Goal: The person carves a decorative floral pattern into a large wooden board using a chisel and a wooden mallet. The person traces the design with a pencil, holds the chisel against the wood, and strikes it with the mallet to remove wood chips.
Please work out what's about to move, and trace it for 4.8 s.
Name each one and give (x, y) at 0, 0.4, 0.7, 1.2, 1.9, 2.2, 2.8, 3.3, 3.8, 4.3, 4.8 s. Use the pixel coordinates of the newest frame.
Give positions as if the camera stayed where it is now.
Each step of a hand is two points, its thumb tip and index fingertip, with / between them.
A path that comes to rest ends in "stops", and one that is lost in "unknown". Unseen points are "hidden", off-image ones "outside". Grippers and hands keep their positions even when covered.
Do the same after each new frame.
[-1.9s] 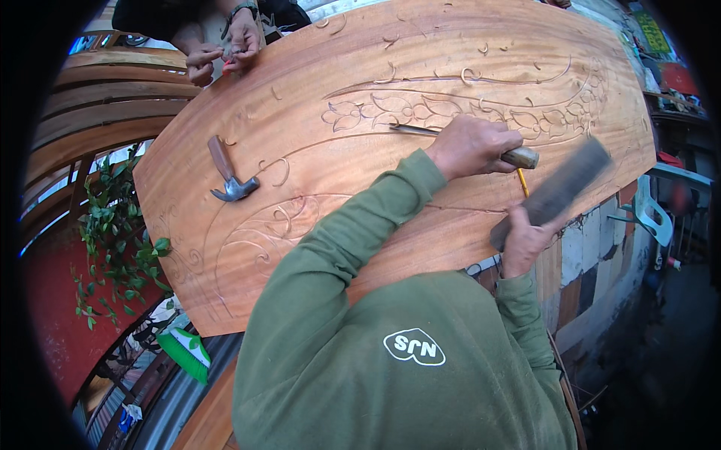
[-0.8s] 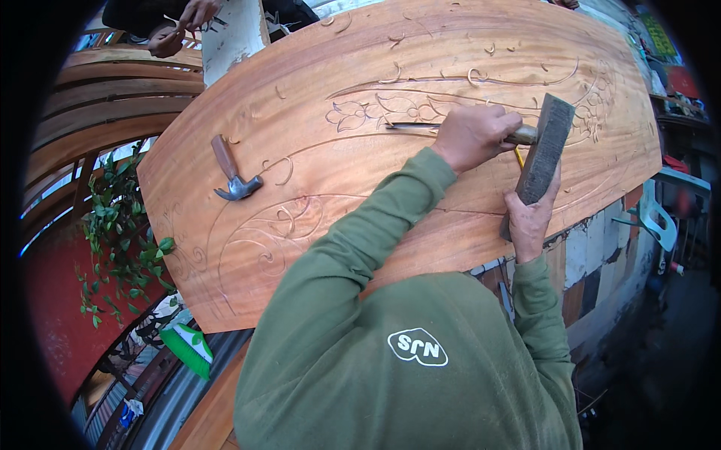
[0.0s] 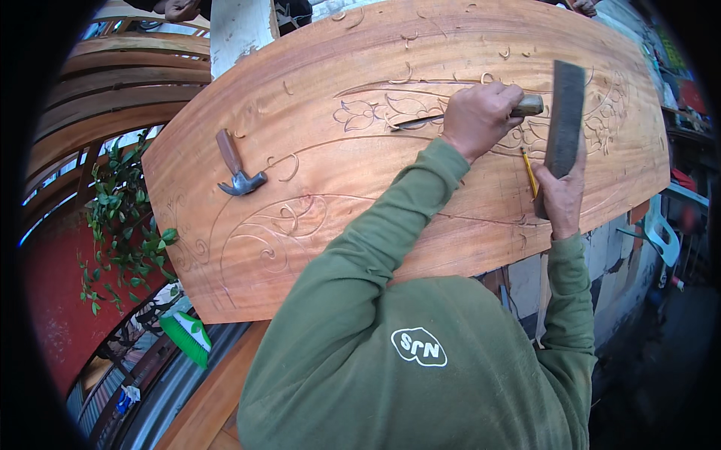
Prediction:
wood-handled carving chisel: (467, 114) (463, 106) (463, 98) (461, 122) (409, 207) (407, 212) (485, 201) (450, 184) (435, 183) (431, 182) (444, 180)
dark wooden block mallet: (562, 137) (584, 113) (561, 103) (583, 126) (532, 218) (531, 216) (582, 291) (542, 292) (523, 314) (446, 309) (458, 291)
left hand: (522, 119)/(516, 102) (518, 109)/(506, 91) (511, 92)/(499, 75) (516, 136)/(509, 112) (446, 201)/(453, 171) (445, 198)/(445, 167) (516, 233)/(519, 222) (468, 234)/(469, 222) (444, 239)/(448, 223) (439, 237)/(445, 224) (467, 225)/(465, 215)
right hand: (543, 161)/(579, 125) (559, 138)/(590, 106) (545, 130)/(574, 86) (551, 145)/(583, 121) (506, 246)/(534, 210) (506, 247)/(529, 211) (536, 286)/(574, 256) (486, 306)/(511, 288) (479, 303)/(518, 278) (475, 272)/(500, 274) (477, 274)/(503, 254)

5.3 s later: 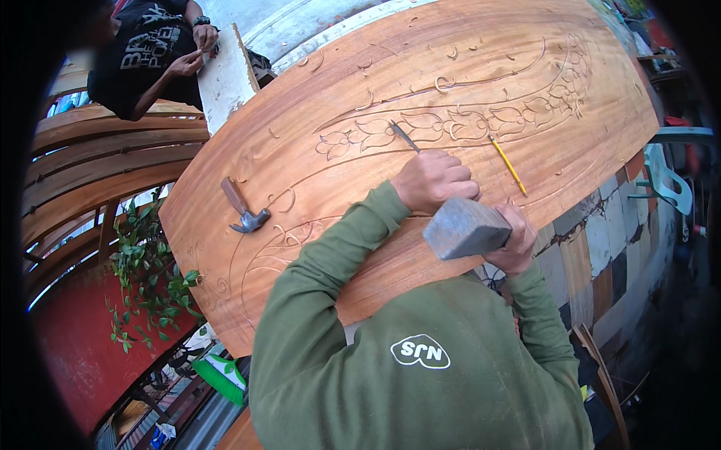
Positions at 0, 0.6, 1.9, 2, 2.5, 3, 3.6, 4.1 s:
wood-handled carving chisel: (426, 161) (443, 161) (446, 138) (450, 135) (446, 130) (450, 122) (443, 110) (444, 107)
dark wooden block mallet: (473, 229) (522, 188) (575, 204) (535, 183) (603, 196) (575, 179) (552, 131) (577, 132)
left hand: (475, 195)/(461, 191) (474, 190)/(473, 178) (493, 150)/(485, 147) (496, 147)/(486, 143) (503, 143)/(484, 136) (500, 131)/(486, 127) (494, 107)/(480, 105) (494, 99)/(483, 99)
right hand: (474, 233)/(504, 211) (496, 230)/(533, 199) (520, 210)/(543, 194) (498, 209)/(522, 185) (564, 199)/(591, 180) (524, 185)/(564, 163) (524, 161)/(556, 128) (534, 143)/(559, 123)

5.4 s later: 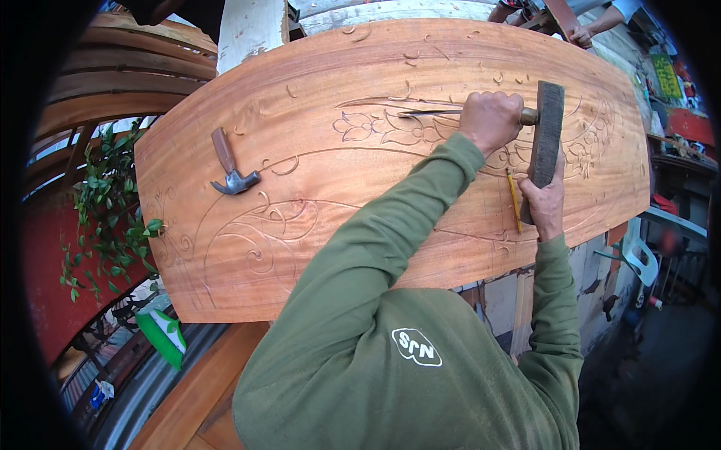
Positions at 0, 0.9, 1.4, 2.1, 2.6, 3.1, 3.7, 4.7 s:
wood-handled carving chisel: (469, 112) (462, 120) (466, 129) (457, 139) (437, 150) (407, 145) (359, 226) (376, 194)
dark wooden block mallet: (544, 150) (567, 162) (567, 202) (563, 223) (509, 183) (446, 211) (537, 200) (543, 170)
left hand: (517, 115)/(509, 111) (510, 129)/(502, 125) (510, 149)/(500, 140) (507, 167)/(492, 155) (485, 187)/(471, 171) (444, 195)/(438, 182) (419, 214)/(400, 171) (409, 207)/(389, 156)
right hand: (532, 174)/(559, 138) (539, 180)/(571, 157) (533, 197)/(571, 194) (512, 216)/(562, 213) (482, 218)/(535, 208) (460, 230)/(487, 239) (526, 224)/(562, 209) (564, 131)/(576, 135)

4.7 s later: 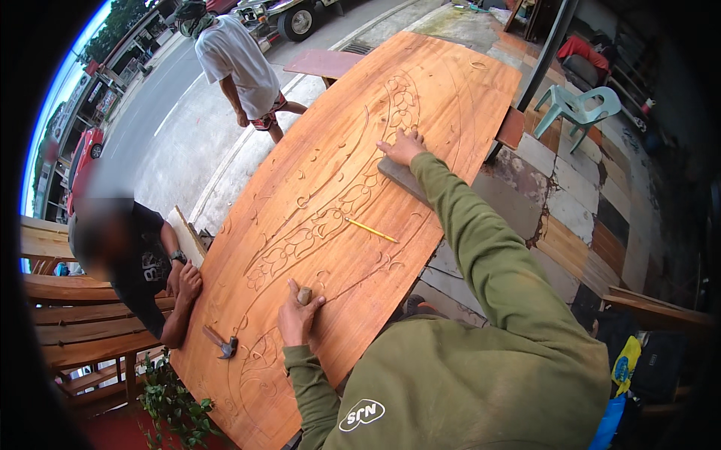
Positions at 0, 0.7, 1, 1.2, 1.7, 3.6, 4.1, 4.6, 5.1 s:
wood-handled carving chisel: (301, 304) (316, 306) (309, 302) (307, 300) (305, 297) (313, 261) (325, 307) (344, 301) (362, 300)
dark wooden block mallet: (403, 180) (403, 180) (403, 180) (403, 180) (404, 182) (403, 235) (345, 244) (345, 249) (316, 251)
left hand: (326, 296)/(293, 277) (333, 304)/(299, 283) (327, 300)/(294, 280) (327, 298)/(294, 279) (326, 295)/(296, 277) (352, 268)/(326, 258) (339, 366)/(331, 319) (373, 348)/(358, 311) (390, 352)/(385, 311)
right hand: (382, 142)/(401, 129) (389, 149)/(386, 149) (394, 143)/(389, 143) (404, 135)/(406, 133) (381, 169)/(389, 161) (396, 274)/(399, 251) (379, 250)/(340, 237) (372, 270)/(346, 240) (329, 273)/(327, 267)

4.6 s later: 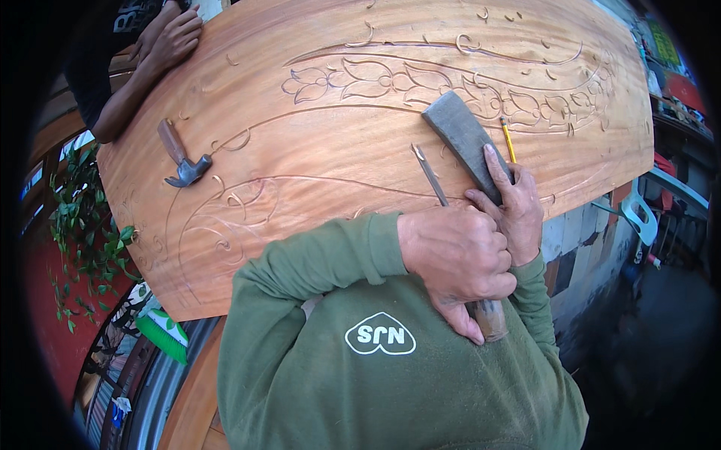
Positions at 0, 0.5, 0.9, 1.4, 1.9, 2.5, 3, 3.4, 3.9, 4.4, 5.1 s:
wood-handled carving chisel: (458, 238) (476, 251) (473, 255) (453, 186) (425, 130) (423, 120) (428, 103) (433, 97) (432, 83) (433, 70) (427, 55)
dark wooden block mallet: (471, 146) (463, 134) (463, 134) (473, 136) (559, 174) (562, 193) (520, 158) (565, 194) (529, 135) (577, 132) (573, 86)
left hand: (470, 334)/(481, 277) (483, 346)/(500, 293) (480, 346)/(497, 294) (499, 269)/(499, 219) (469, 203)/(450, 154) (470, 190)/(444, 140) (486, 165)/(464, 119) (495, 156)/(468, 115) (507, 129)/(475, 92) (512, 106)/(482, 75) (507, 69)/(471, 47)
right hand: (475, 194)/(491, 146) (451, 173)/(449, 158) (459, 137)/(468, 135) (479, 197)/(511, 146) (514, 199)/(541, 176) (503, 203)/(562, 185) (471, 190)/(533, 160) (523, 186)/(569, 178) (493, 163)/(534, 132) (542, 132)/(571, 120) (547, 93)/(565, 85)

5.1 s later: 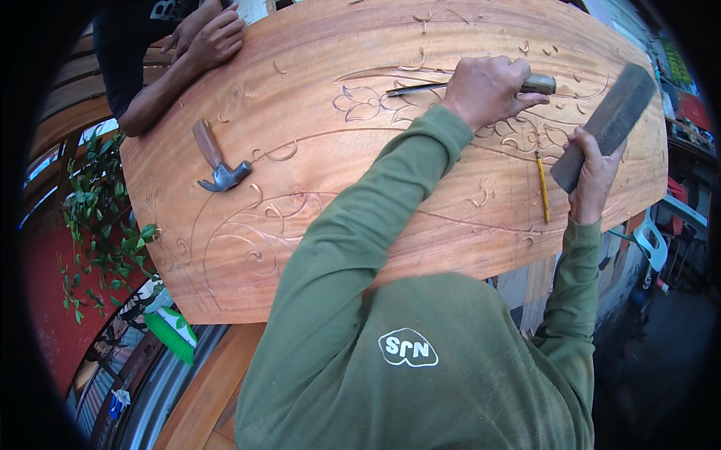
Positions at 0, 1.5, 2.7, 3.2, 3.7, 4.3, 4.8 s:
wood-handled carving chisel: (473, 85) (425, 65) (396, 40) (375, 45) (405, 58) (491, 109) (485, 94)
dark wooden block mallet: (604, 126) (564, 91) hidden hidden (554, 93) (595, 229) (622, 200)
left hand: (546, 106)/(514, 81) (519, 12)/(509, 32) outside outside (455, 68)/(401, 32) (567, 137)/(544, 107) (564, 106)/(529, 82)
right hand: (579, 131)/(595, 123) (546, 58)/(554, 18) outside outside (545, 93)/(547, 65) (563, 246)/(573, 229) (598, 207)/(602, 189)

